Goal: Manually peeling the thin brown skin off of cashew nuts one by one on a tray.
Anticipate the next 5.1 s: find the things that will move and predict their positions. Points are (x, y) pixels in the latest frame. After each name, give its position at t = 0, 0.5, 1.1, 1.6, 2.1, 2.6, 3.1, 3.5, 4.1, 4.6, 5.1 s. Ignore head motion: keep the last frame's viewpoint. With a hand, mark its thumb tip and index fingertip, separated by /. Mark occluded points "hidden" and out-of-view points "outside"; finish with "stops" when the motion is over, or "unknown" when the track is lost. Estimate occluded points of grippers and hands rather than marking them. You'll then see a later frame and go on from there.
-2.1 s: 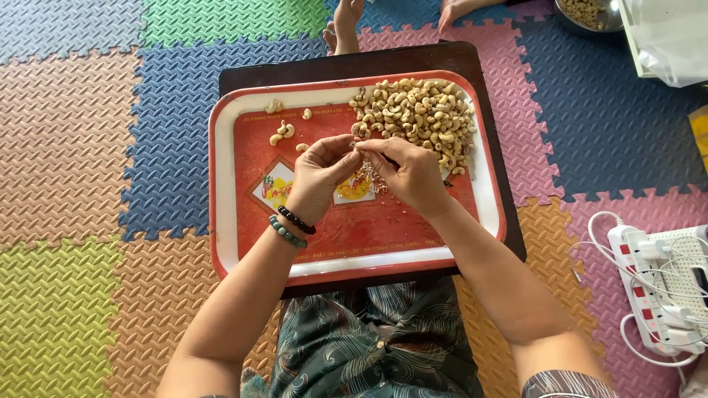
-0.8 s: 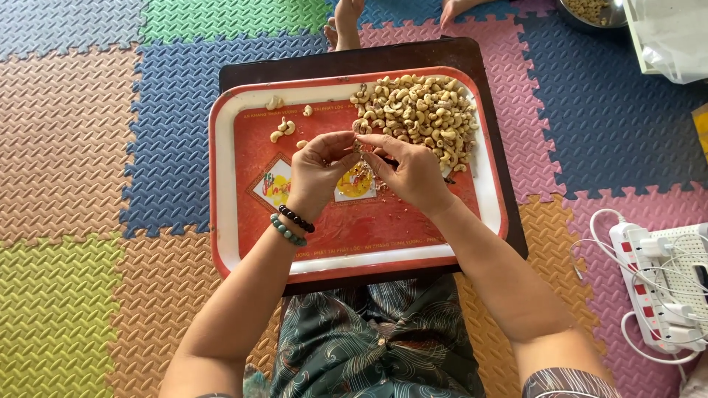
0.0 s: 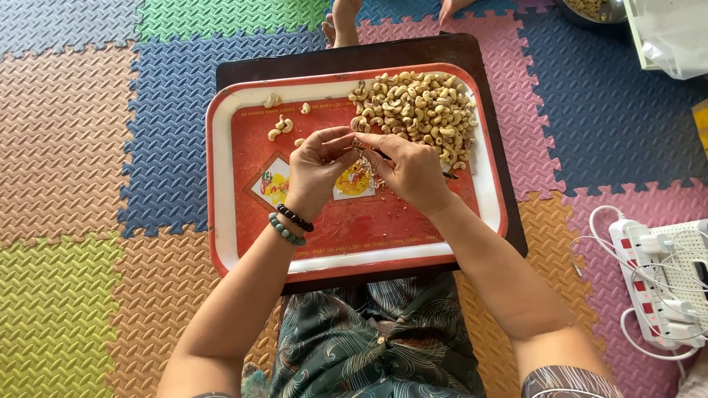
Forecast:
left hand: (359, 155)/(345, 125) (347, 146)/(345, 136) (350, 147)/(350, 129) (351, 152)/(349, 128) (351, 152)/(349, 132) (351, 151)/(349, 129) (352, 149)/(352, 133) (349, 145)/(354, 133) (346, 144)/(355, 137) (356, 152)/(352, 132) (354, 151)/(352, 134)

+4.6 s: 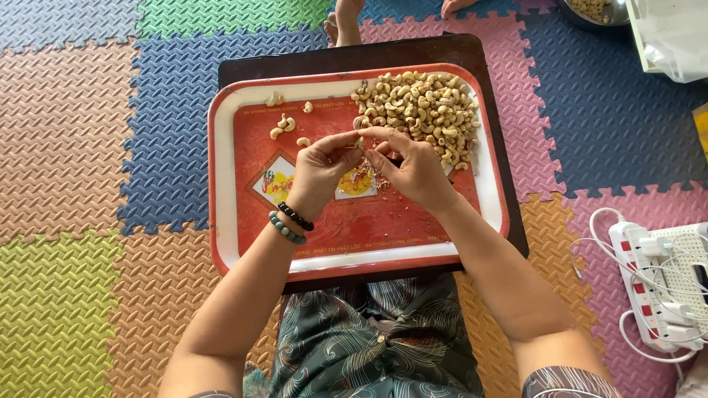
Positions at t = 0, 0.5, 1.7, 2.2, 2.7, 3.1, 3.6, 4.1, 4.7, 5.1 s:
cashew nut: (361, 144) (359, 144) (362, 145) (362, 146) (359, 145) (356, 141) (336, 134) (315, 126) stops
small black-handled peeling knife: (395, 160) hidden (395, 160) (397, 160) (398, 160) (424, 158) (451, 156) (399, 145) (398, 157) (398, 157)
left hand: (358, 152)/(354, 131) (356, 151)/(354, 134) (356, 154)/(355, 137) (361, 151)/(356, 136) (361, 152)/(355, 135) (358, 147)/(352, 132) (333, 136)/(331, 118) (358, 148)/(360, 138) (348, 143)/(358, 133) (356, 148)/(359, 131)
right hand: (368, 152)/(360, 131) (366, 149)/(358, 134) (369, 154)/(362, 135) (371, 147)/(363, 140) (369, 152)/(360, 139) (389, 134)/(382, 121) (410, 150)/(400, 112) (367, 157)/(374, 118) (368, 145)/(359, 125) (371, 145)/(361, 128)

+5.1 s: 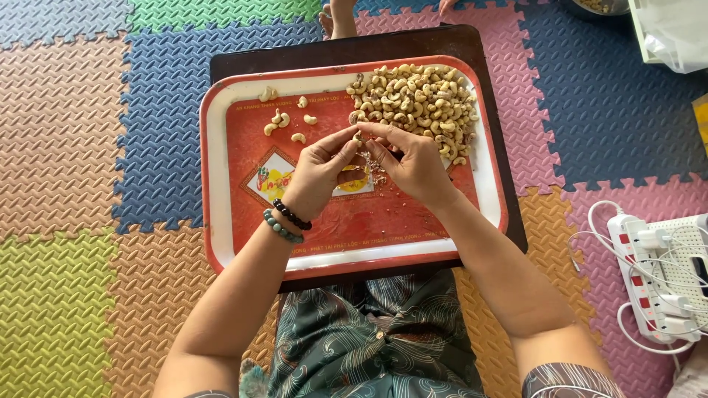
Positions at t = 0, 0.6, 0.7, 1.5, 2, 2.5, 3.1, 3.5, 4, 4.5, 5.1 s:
right hand: (368, 140)/(357, 122) (370, 142)/(361, 126) (365, 146)/(357, 127) (366, 147)/(359, 129) (371, 139)/(365, 132) (373, 140)/(365, 132) (368, 141)/(360, 129) (366, 144)/(359, 139) (369, 142)/(360, 135) stops

